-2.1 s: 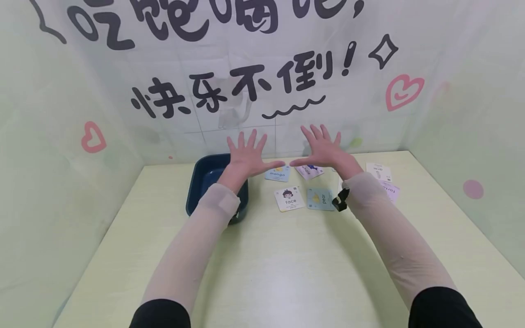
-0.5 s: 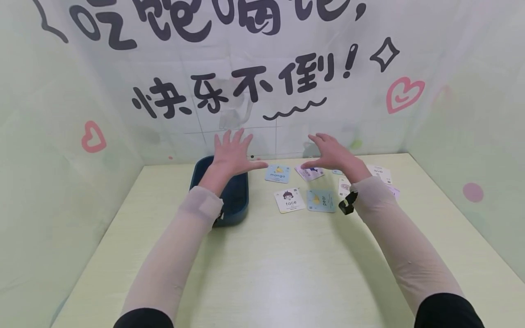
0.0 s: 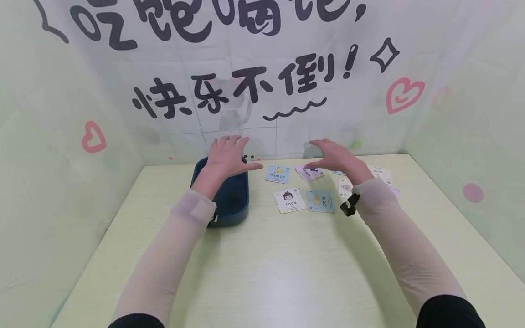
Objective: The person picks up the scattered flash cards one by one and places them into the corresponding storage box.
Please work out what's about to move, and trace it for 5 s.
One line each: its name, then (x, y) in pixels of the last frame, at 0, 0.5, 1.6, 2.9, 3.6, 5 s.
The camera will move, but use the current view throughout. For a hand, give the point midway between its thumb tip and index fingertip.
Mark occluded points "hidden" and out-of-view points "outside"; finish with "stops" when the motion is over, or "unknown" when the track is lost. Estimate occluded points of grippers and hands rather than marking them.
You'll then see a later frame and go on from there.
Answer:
left hand: (247, 151) (241, 157) (214, 181) (202, 199) (202, 200) (207, 197)
right hand: (300, 154) (304, 157) (317, 165) (332, 171) (343, 173) (371, 185)

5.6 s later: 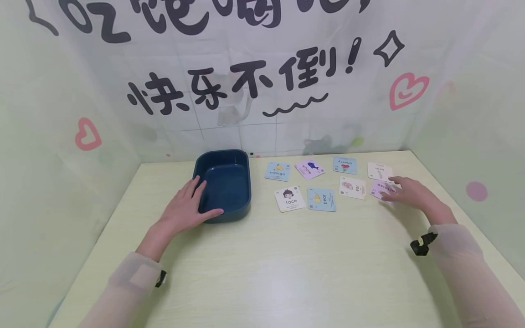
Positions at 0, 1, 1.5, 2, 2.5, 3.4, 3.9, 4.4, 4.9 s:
purple tortoise flash card: (383, 190) (384, 191) (382, 191) (383, 191) (383, 191) (381, 186) (373, 184) (358, 179) (344, 176)
right hand: (377, 188) (382, 195) (383, 194) (383, 192) (383, 194) (381, 189) (373, 187) (358, 182) (343, 180)

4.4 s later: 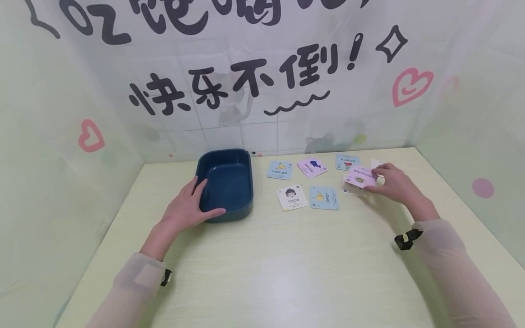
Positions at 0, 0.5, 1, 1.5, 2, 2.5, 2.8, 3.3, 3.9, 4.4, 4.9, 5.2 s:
purple tortoise flash card: (361, 178) (346, 174) (334, 173) (320, 172) (299, 171) (267, 174) (254, 175) (241, 178) (231, 176) (230, 181) (231, 184) (231, 185)
right hand: (361, 181) (345, 178) (333, 177) (320, 174) (297, 173) (265, 176) (253, 178) (241, 180) (230, 177) (228, 181) stops

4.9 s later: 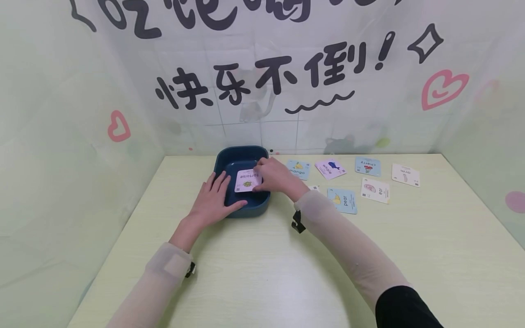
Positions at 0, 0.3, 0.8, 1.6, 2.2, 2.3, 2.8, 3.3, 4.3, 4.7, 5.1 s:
right hand: (246, 181) (246, 181) (245, 181) (250, 181) (258, 180) (261, 180) (274, 181) (290, 184) (319, 191) (328, 193) (332, 196)

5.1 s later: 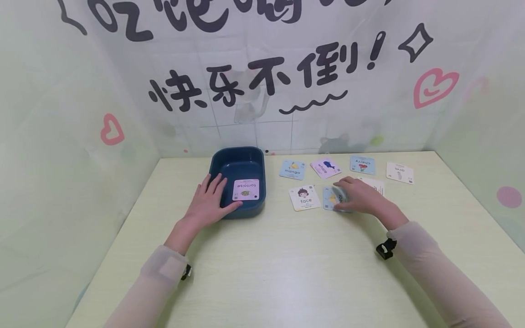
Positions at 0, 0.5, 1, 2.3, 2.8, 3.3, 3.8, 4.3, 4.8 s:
blue pear flash card: (336, 199) (336, 199) (335, 200) (333, 202) (318, 186) (299, 177) (277, 171) (258, 172) (251, 179)
right hand: (327, 196) (328, 198) (327, 199) (329, 191) (317, 177) (299, 168) (279, 163) (259, 165) (249, 171)

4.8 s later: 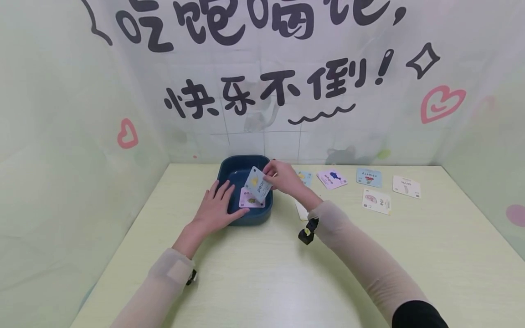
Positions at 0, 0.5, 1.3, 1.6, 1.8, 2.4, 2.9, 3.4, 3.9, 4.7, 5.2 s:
blue pear flash card: (258, 184) (252, 206) stops
right hand: (256, 176) (260, 178) (284, 180) (296, 180) (306, 180) (344, 177) (372, 179) (399, 181) (403, 181) (404, 189) (402, 189)

